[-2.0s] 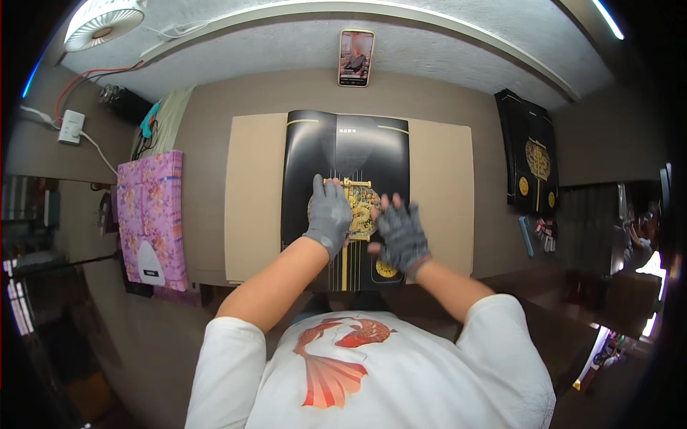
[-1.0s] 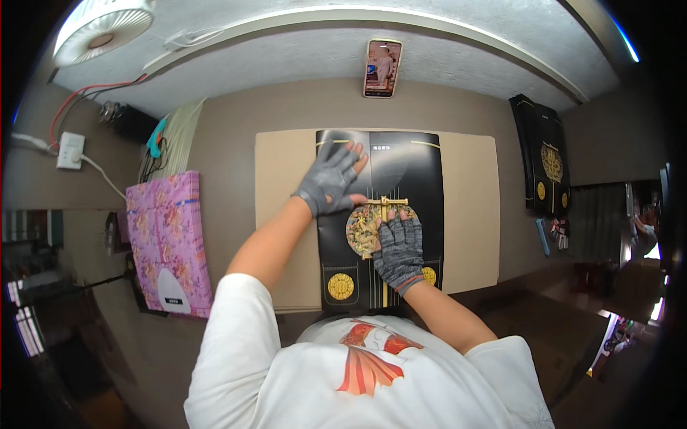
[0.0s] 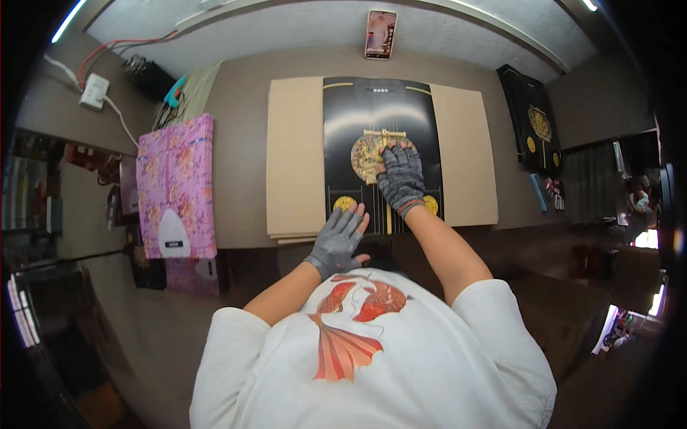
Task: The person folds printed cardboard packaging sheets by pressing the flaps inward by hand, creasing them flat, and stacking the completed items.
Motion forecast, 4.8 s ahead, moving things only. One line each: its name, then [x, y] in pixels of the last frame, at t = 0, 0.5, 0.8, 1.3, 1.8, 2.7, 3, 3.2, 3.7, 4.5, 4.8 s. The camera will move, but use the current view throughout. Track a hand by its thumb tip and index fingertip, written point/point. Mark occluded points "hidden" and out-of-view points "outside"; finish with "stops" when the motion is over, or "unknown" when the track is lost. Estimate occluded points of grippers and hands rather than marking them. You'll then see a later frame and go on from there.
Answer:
left hand: [365, 258]/[366, 215] [348, 249]/[342, 219] [352, 236]/[334, 194] [350, 233]/[334, 194] [351, 232]/[334, 193] [352, 232]/[335, 192] [352, 231]/[335, 193] [352, 231]/[335, 193] [334, 236]/[329, 191] [367, 198]/[355, 157] [385, 203]/[370, 152]
right hand: [381, 167]/[385, 149] [370, 176]/[377, 155] [370, 188]/[376, 164] [380, 210]/[384, 176] [385, 211]/[385, 176] [387, 214]/[388, 177] [387, 214]/[388, 177] [389, 213]/[392, 177] [397, 212]/[413, 180] [398, 221]/[398, 201] [406, 206]/[404, 188]

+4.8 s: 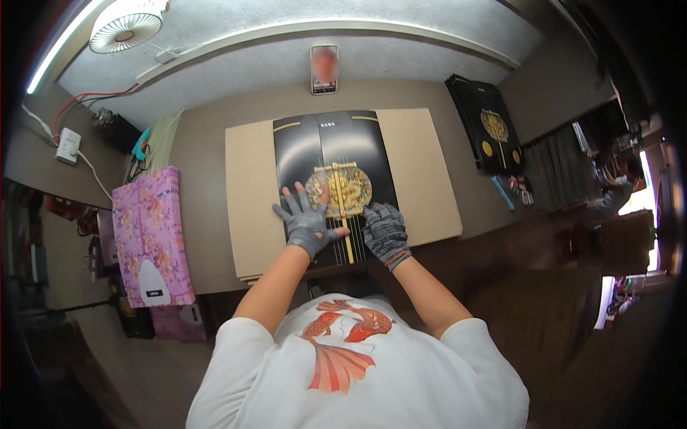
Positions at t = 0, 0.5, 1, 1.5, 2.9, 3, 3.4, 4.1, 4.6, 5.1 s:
black and gold printed cardboard sheet: [337, 187] [335, 188] [335, 182] [336, 181] [334, 184] [334, 185] [337, 189] [449, 140] [487, 124] [491, 123]
left hand: [346, 232]/[323, 185] [345, 246]/[327, 199] [347, 240]/[327, 193] [320, 241]/[317, 194] [332, 286]/[325, 248] [330, 292]/[321, 257] [289, 247]/[283, 242] [394, 218]/[390, 223] [282, 254]/[257, 245] [243, 252]/[214, 251]
right hand: [367, 231]/[362, 214] [349, 112]/[360, 92] [370, 249]/[362, 221] [336, 224]/[337, 195] [337, 211]/[344, 189] [346, 213]/[356, 191] [378, 239]/[391, 212] [474, 190]/[474, 192] [496, 166]/[494, 168] [433, 242]/[433, 205]

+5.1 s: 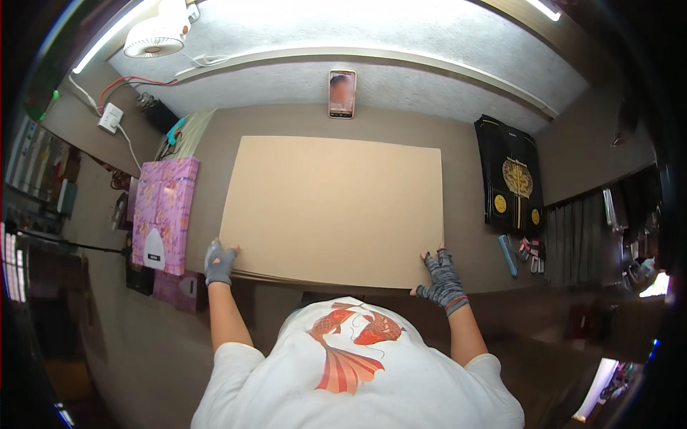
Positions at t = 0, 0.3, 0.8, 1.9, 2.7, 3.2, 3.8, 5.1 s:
black and gold printed cardboard sheet: [336, 208] [335, 207] [332, 199] [363, 210] [364, 207] [337, 214] [336, 206] [338, 207]
left hand: [237, 246]/[214, 238] [236, 245]/[219, 239] [215, 227]/[222, 230] [318, 257]/[323, 208] unknown
right hand: [416, 289]/[426, 252] [421, 293]/[430, 253] [442, 268]/[444, 258] [445, 243]/[450, 233] [445, 242]/[450, 230] [331, 233]/[351, 190] unknown

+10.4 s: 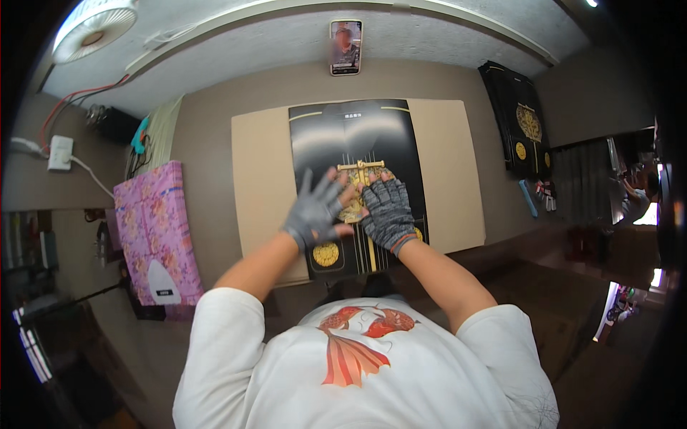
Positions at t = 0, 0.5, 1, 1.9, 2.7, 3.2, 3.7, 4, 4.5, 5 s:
black and gold printed cardboard sheet: [359, 186] [357, 194] [363, 191] [359, 179] [362, 175] [359, 180] [363, 186] [372, 189] [448, 171] [527, 123]
left hand: [348, 232]/[351, 186] [356, 295]/[353, 260] [350, 242]/[339, 215] [358, 191]/[333, 146] [345, 155]/[317, 117] [321, 121]/[299, 93] [333, 269]/[316, 239] [324, 242]/[321, 231] [422, 234]/[419, 236] [346, 226]/[344, 221]
right hand: [365, 210]/[362, 183] [365, 196]/[366, 174] [352, 226]/[355, 203] [367, 143]/[378, 112] [384, 240]/[386, 203] [385, 239]/[391, 207] [390, 225]/[402, 192] [441, 214]/[439, 193] [468, 218]/[468, 219] [532, 166]/[530, 167]

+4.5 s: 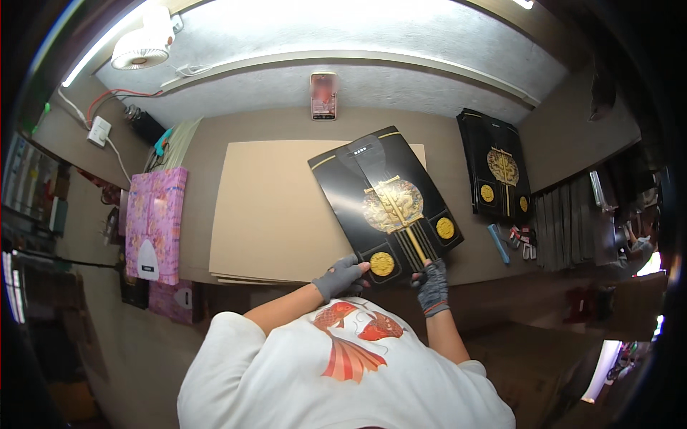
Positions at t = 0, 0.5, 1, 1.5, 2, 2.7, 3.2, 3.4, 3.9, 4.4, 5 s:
black and gold printed cardboard sheet: [389, 203] [504, 168] stops
black and gold printed cardboard sheet: [313, 210] [313, 210] [313, 210] [313, 210] [317, 207] [320, 212] [333, 210] [342, 207] [344, 209] [348, 209] [327, 212]
left hand: [369, 264]/[369, 268] [301, 246]/[303, 244] [292, 249]/[292, 246] [230, 252]/[207, 244] [211, 249]/[202, 245] [211, 250]/[209, 241] [258, 256]/[245, 215] [307, 235]/[291, 203] [304, 263]/[303, 202] unknown
right hand: [426, 259]/[427, 260] [512, 215]/[510, 216] [495, 214]/[495, 212] [406, 289]/[412, 253] [421, 269]/[418, 259] [455, 245]/[455, 234] [432, 238]/[427, 224] [430, 242]/[428, 229] [431, 235]/[430, 227] [434, 233]/[432, 226] [331, 232]/[341, 198]

